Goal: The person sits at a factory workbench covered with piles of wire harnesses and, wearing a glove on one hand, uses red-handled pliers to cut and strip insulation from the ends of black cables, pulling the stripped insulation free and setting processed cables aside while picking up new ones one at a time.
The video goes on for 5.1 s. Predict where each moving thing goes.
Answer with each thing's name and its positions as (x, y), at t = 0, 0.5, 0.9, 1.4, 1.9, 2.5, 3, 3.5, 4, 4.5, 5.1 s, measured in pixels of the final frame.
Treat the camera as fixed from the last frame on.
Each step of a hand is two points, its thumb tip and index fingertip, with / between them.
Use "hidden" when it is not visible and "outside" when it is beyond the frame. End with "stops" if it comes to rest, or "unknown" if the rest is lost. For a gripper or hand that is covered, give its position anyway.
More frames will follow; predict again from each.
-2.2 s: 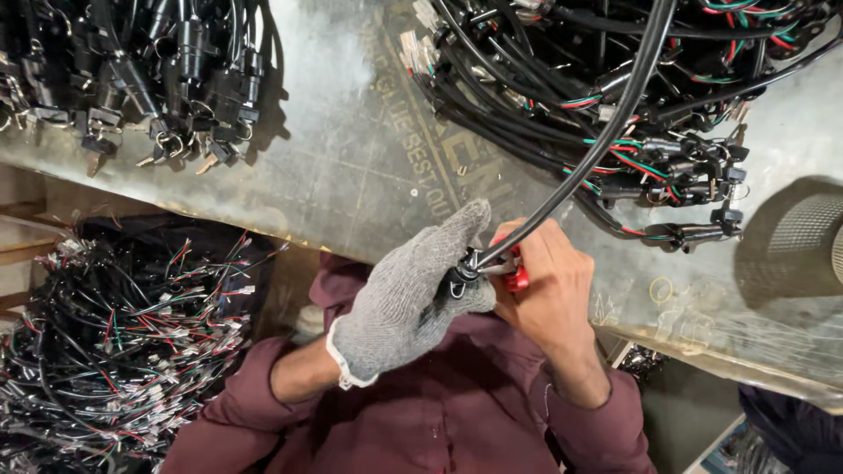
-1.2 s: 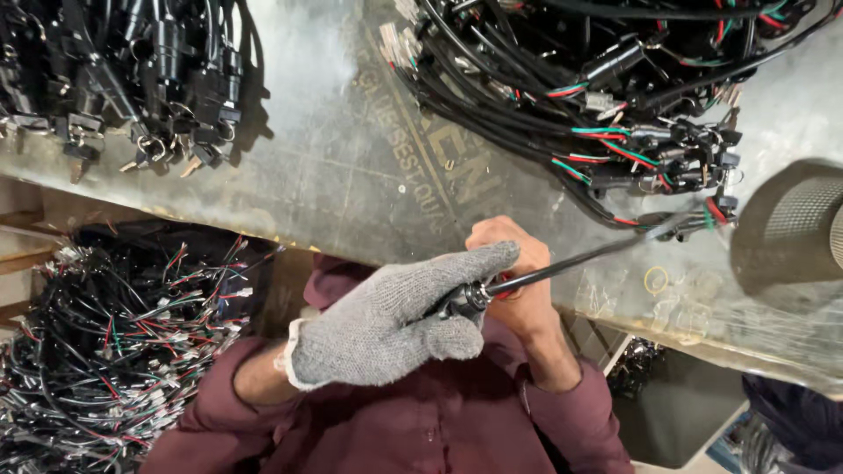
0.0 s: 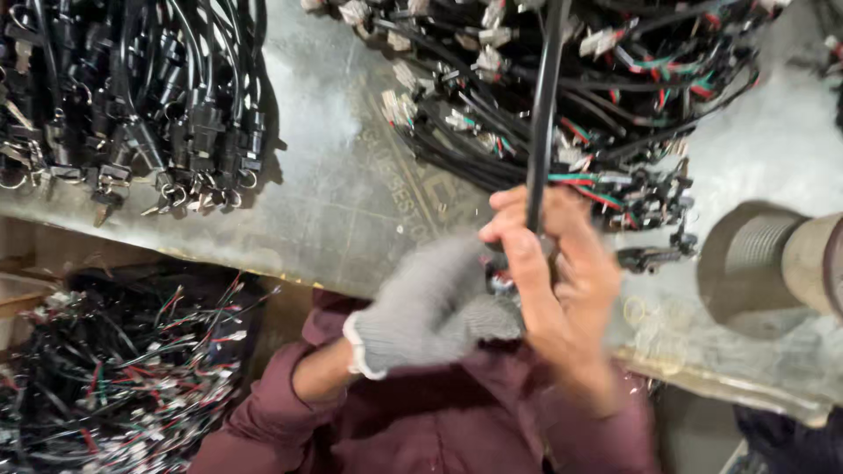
red-handled pliers: (470, 258) (488, 244) (488, 244) (488, 244) (488, 244) (488, 244) (488, 244) (488, 244) (488, 244) (488, 244) (462, 260)
black key-switch cable harness: (540, 158) (615, 213) (442, 305) (562, 386) (496, 169) (338, 219) (414, 196) (453, 185) (412, 204) (428, 246) (380, 205)
left hand: (501, 305)/(507, 245) (500, 306)/(516, 279) (432, 267)/(449, 228) (531, 410)/(541, 397) (446, 253)/(477, 231) (459, 312)/(425, 216) (454, 290)/(429, 201) (456, 318)/(445, 218) (457, 308)/(471, 262) (460, 321)/(466, 306) (378, 257)/(384, 238)
right hand: (526, 232)/(512, 228) (576, 333)/(530, 303) (453, 315)/(472, 325) (571, 423)/(569, 376) (510, 270)/(506, 251) (468, 295)/(469, 265) (465, 302)/(474, 262) (482, 281)/(463, 273) (459, 285)/(448, 272) (455, 322)/(439, 288) (450, 281)/(476, 239)

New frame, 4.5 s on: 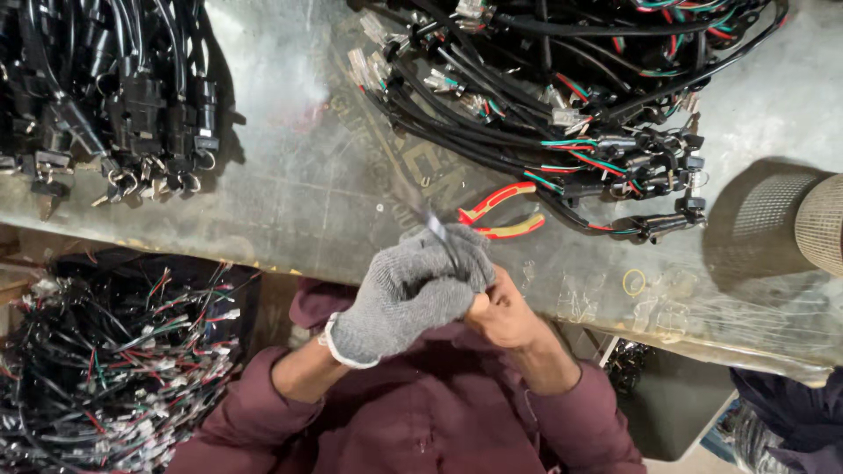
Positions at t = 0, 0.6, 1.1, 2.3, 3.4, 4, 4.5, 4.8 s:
red-handled pliers: (490, 216) (466, 233) (462, 261) (471, 280) (450, 271) (468, 224) stops
black key-switch cable harness: (428, 217) (371, 177) (494, 210) (504, 189) (438, 262) (344, 174) (247, 83) (247, 83)
black key-switch cable harness: hidden hidden hidden hidden hidden hidden (650, 104) outside
left hand: (467, 297)/(473, 281) (376, 234)/(382, 213) (415, 269)/(433, 229) (435, 301)/(422, 240) (391, 299)/(415, 224) (308, 177)/(209, 76) (433, 257)/(431, 196) (440, 271)/(457, 214)
right hand: (460, 294)/(441, 260) (453, 253)/(479, 208) (465, 258)/(462, 235) (455, 274)/(479, 259) (431, 267)/(449, 247) (510, 127)/(543, 99) (612, 102)/(623, 98) outside

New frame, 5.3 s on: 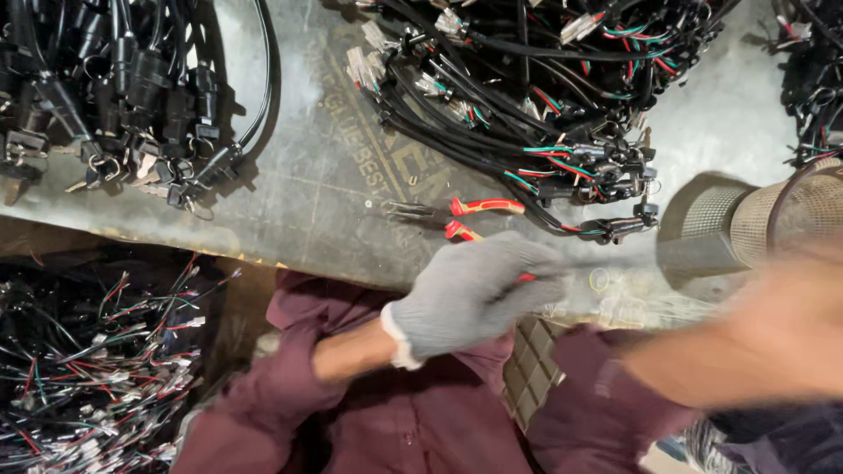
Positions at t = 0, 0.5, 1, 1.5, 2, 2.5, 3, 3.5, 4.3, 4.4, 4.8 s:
black key-switch cable harness: (619, 263) (277, 285) (365, 227) (483, 266) (542, 347) (424, 251) (318, 191) (455, 144) (338, 232) (401, 226) (419, 141)
left hand: (563, 298)/(569, 252) (454, 293)/(465, 267) (403, 250)/(422, 223) (477, 319)/(481, 261) (481, 389)/(482, 358) (444, 255)/(440, 224) (435, 289)/(436, 213) (433, 316)/(439, 205) (422, 347)/(441, 317) (438, 311)/(443, 303) (428, 257)/(433, 205)
right hand: outside (389, 314)/(417, 287) (443, 291)/(447, 281) (482, 280)/(477, 243) (739, 260)/(674, 310) (462, 275)/(440, 241) (454, 278)/(449, 242) (458, 257)/(438, 249) (454, 323)/(420, 261) (443, 310)/(412, 270) (444, 259)/(461, 220)

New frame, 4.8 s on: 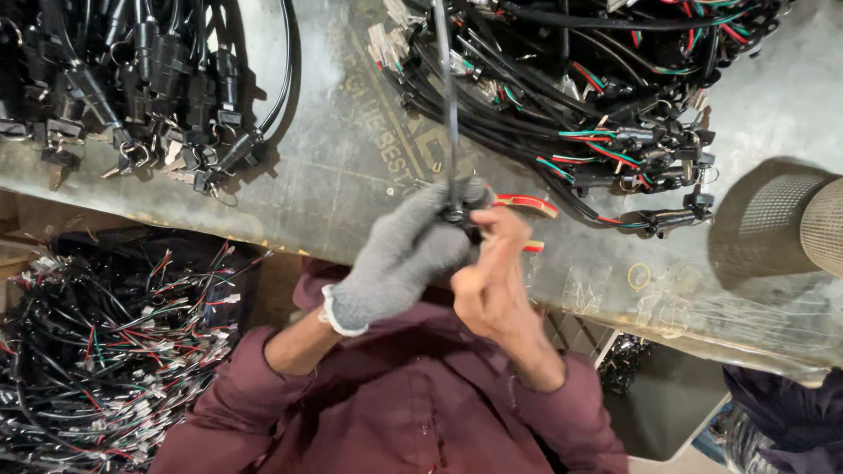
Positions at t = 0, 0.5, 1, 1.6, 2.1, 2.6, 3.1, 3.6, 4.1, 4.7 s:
red-handled pliers: (516, 215) (551, 227) (494, 258) (491, 269) (493, 276) (484, 278) (491, 274) (498, 226) stops
black key-switch cable harness: (450, 118) (541, 148) (560, 203) (562, 173) (571, 174) (566, 177) (564, 301) (534, 194) outside outside
left hand: (457, 245)/(464, 189) (456, 269)/(467, 237) (441, 273)/(447, 220) (468, 301)/(456, 219) (441, 281)/(463, 219) (442, 274)/(469, 212) (460, 349)/(507, 266) (445, 250)/(445, 166) (455, 184)/(436, 96) (475, 242)/(442, 133)
right hand: (474, 247)/(494, 205) (517, 243)/(525, 203) (483, 248)/(492, 235) (477, 268)/(486, 244) (478, 281)/(501, 264) (465, 284)/(487, 266) (450, 276)/(476, 260) (468, 226)/(505, 216) (430, 246)/(446, 219) (487, 224)/(482, 220)

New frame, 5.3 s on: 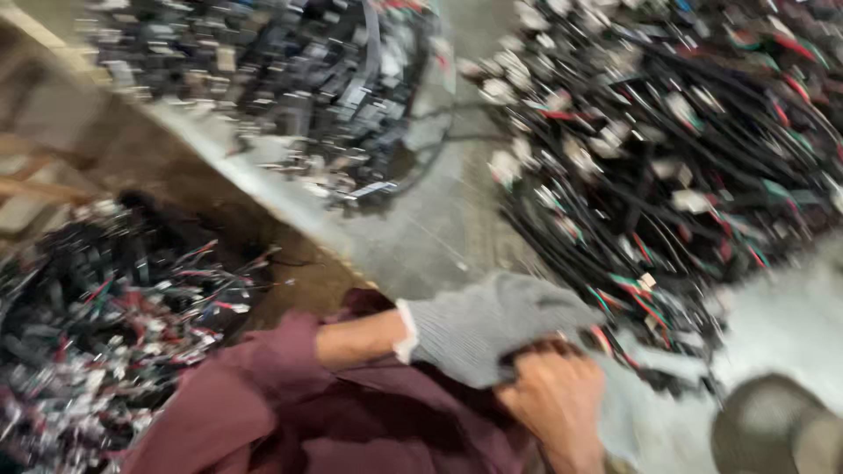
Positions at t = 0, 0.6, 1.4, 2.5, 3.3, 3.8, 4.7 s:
black key-switch cable harness: hidden hidden hidden (614, 268) (575, 289) (519, 375) (599, 449)
left hand: (527, 361)/(601, 306) (532, 426)/(601, 423) (504, 407)/(566, 367) (507, 279)/(522, 246) (552, 384)/(556, 376) (488, 353)/(502, 336) (546, 460)/(550, 449)
right hand: (498, 377)/(513, 358) (485, 447)/(493, 418) (494, 418)/(502, 371) (597, 289)/(620, 278) (570, 344)/(559, 339) (506, 394)/(505, 378) outside/(747, 458)

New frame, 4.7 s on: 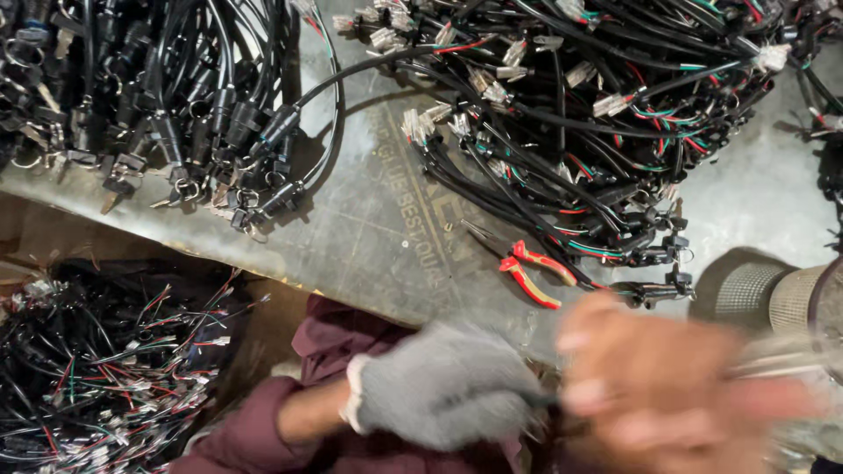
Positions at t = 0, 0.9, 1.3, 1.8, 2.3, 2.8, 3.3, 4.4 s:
black key-switch cable harness: (553, 402) (351, 256) (423, 213) (427, 197) (452, 201) (499, 170) (578, 219) (484, 219)
left hand: (518, 415)/(522, 401) (450, 310)/(448, 282) (478, 299)/(489, 258) (474, 283)/(478, 242) (477, 291)/(483, 254) (479, 281)/(488, 214) (495, 341)/(512, 294) (432, 258)/(445, 250)
right hand: (772, 409)/(675, 398) (476, 305)/(473, 277) (508, 311)/(510, 263) (503, 288)/(512, 257) (495, 284)/(505, 258) (513, 286)/(513, 256) (532, 309)/(516, 282) (476, 292)/(516, 250)

